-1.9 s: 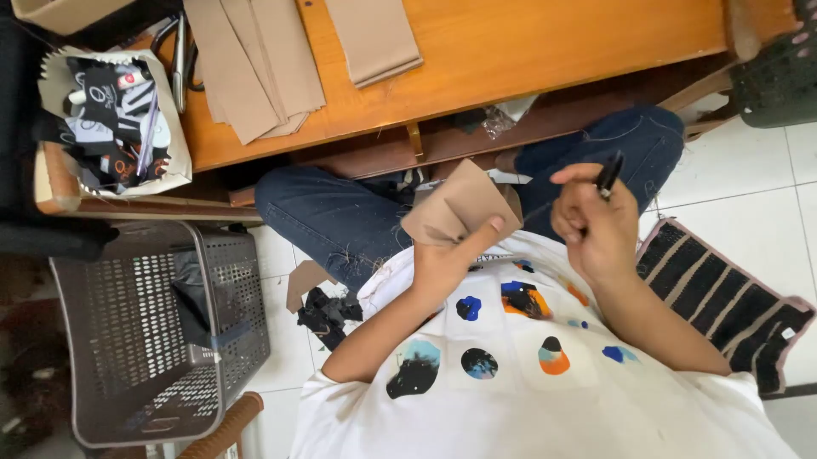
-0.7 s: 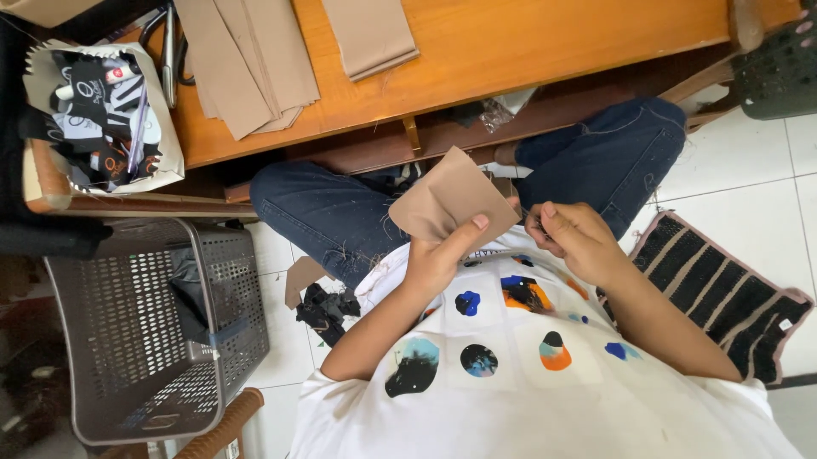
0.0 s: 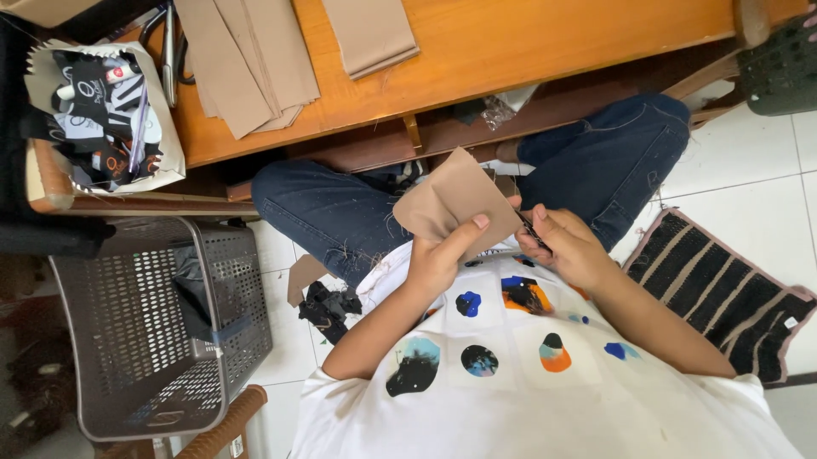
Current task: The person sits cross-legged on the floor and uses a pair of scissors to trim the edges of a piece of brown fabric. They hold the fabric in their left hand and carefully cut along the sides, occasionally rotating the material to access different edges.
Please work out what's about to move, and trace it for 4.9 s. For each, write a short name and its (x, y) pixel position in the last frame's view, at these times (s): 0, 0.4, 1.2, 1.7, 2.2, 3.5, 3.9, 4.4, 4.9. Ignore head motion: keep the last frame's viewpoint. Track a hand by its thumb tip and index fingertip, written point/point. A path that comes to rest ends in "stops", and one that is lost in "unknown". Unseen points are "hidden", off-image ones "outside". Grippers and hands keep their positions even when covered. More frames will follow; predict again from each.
left hand: (493, 216)/(506, 198) (490, 217)/(506, 201) (494, 218)/(496, 188) (493, 214)/(488, 190) (499, 218)/(492, 194) stops

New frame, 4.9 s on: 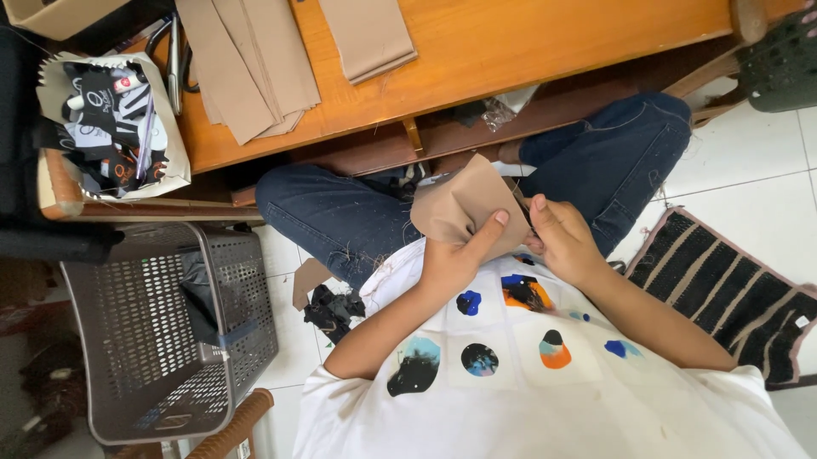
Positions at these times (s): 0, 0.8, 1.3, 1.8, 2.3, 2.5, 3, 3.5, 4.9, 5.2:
brown fabric strip: (470, 208) (476, 207) (452, 207) (458, 208) (464, 208) (463, 207) (469, 210) (473, 212) (452, 200) (450, 198)
small black thread snips: (527, 217) (557, 218) (556, 228) (564, 219) (565, 211) (566, 204) (575, 190) (559, 190) (538, 229) (528, 226)
left hand: (502, 214)/(494, 195) (495, 221)/(491, 190) (436, 211)/(458, 160) (478, 232)/(481, 205) (485, 243)/(485, 221) (483, 240)/(488, 225) (483, 243)/(490, 232) (489, 243)/(497, 238) (524, 238)/(503, 210) (521, 226)/(494, 208)
right hand: (540, 195)/(532, 246) (517, 214)/(525, 214) (516, 232)/(521, 236) (516, 228)/(520, 218) (521, 218)/(521, 207) (521, 208)/(523, 201) (532, 191)/(533, 186) (515, 193)/(517, 184) (548, 219)/(537, 254) (544, 219)/(534, 252)

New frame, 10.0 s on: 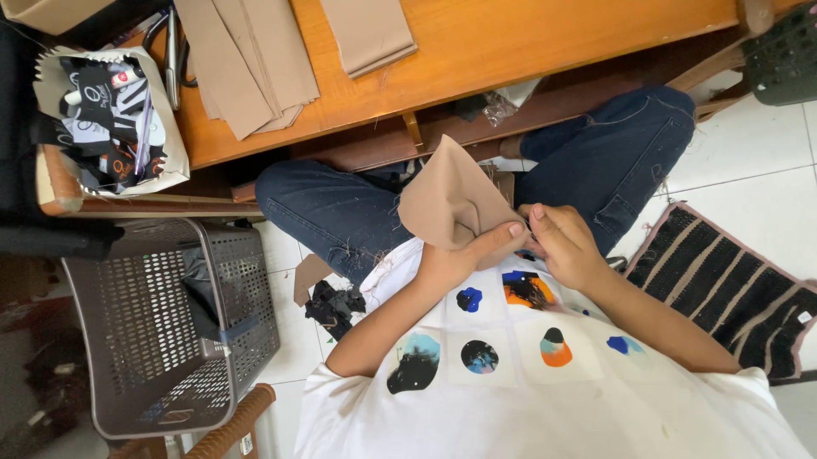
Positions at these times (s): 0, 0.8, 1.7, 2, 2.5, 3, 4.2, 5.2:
left hand: (518, 225)/(500, 205) (523, 225)/(502, 206) (539, 234)/(513, 205) (540, 235)/(514, 207) (536, 238)/(508, 207) (535, 238)/(511, 208) (547, 247)/(526, 212) (548, 243)/(528, 210)
right hand: (539, 202)/(534, 252) (540, 196)/(532, 247) (538, 194)/(534, 247) (538, 195)/(535, 246) (537, 194)/(532, 247) (537, 191)/(533, 247) stops

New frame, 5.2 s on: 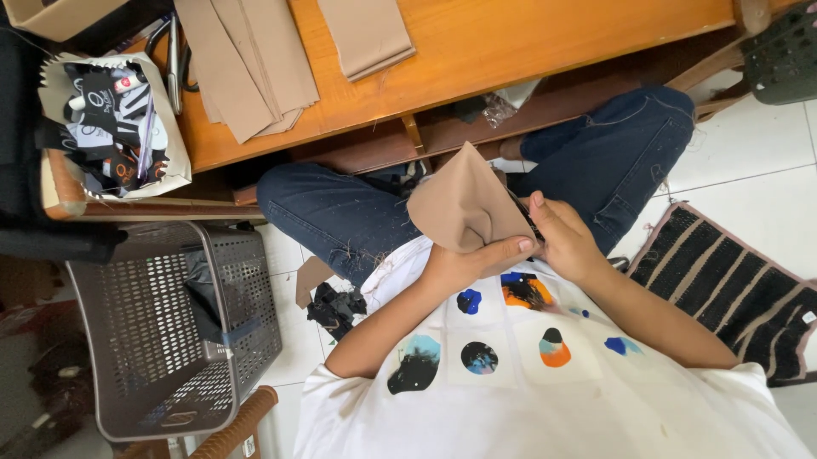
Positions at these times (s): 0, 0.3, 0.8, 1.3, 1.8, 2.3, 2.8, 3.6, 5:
brown fabric strip: (470, 205) (470, 205) (470, 204) (471, 205) (459, 213) (426, 192) (414, 176) (351, 168) (463, 204)
small black thread snips: (531, 222) (530, 221) (525, 213) (526, 212) (547, 244) (549, 219) (546, 212) (552, 220) (559, 222)
left hand: (545, 243)/(526, 210) (538, 243)/(519, 210) (544, 245)/(525, 212) (543, 242)/(521, 208) (426, 209)/(479, 145) (394, 185)/(378, 117) (365, 186)/(344, 135) (268, 184)/(274, 90) (480, 245)/(498, 211)
right hand: (536, 186)/(528, 242) (532, 189)/(526, 241) (534, 190)/(520, 241) (540, 186)/(520, 237) (510, 250)/(516, 245) (521, 218)/(525, 214) (521, 210)/(523, 207) (517, 222)/(525, 219) (511, 241)/(520, 224)

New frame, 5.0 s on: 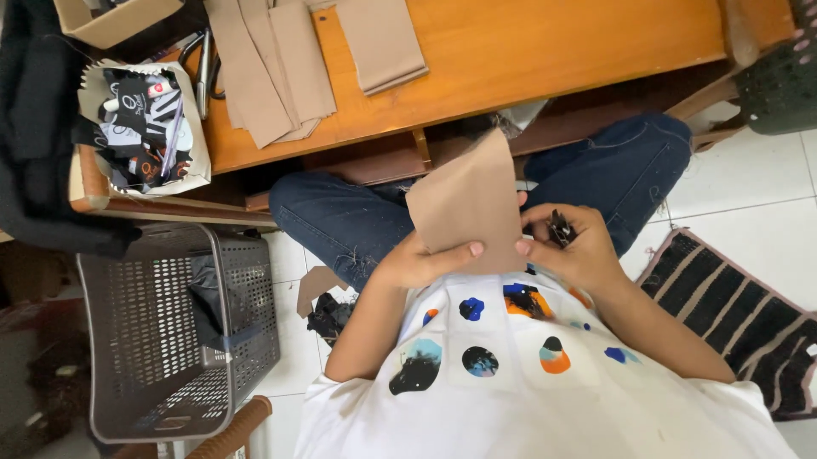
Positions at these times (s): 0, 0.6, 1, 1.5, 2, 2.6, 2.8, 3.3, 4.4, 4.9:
brown fabric strip: (470, 208) (479, 217) (483, 225) (486, 232) (488, 233) (486, 232) (485, 232) (481, 228) (470, 235) (475, 221)
small black thread snips: (560, 229) (564, 218) (571, 210) (580, 198) (598, 187) (571, 207) (592, 192) (570, 218) (573, 226) (572, 246)
left hand: (485, 245)/(503, 213) (481, 251)/(503, 236) (482, 256)/(501, 243) (486, 263)/(505, 249) (485, 266)/(505, 254) (484, 266)/(502, 250) (484, 266)/(502, 248) (481, 262)/(499, 242) (450, 308)/(448, 300) (488, 225)/(509, 197)
right hand: (514, 246)/(523, 231) (515, 226)/(520, 210) (534, 211)/(533, 204) (535, 200)/(537, 195) (553, 181)/(548, 184) (528, 217)/(535, 205) (549, 195)/(550, 193) (526, 231)/(531, 219) (528, 222)/(528, 219) (577, 226)/(544, 254)

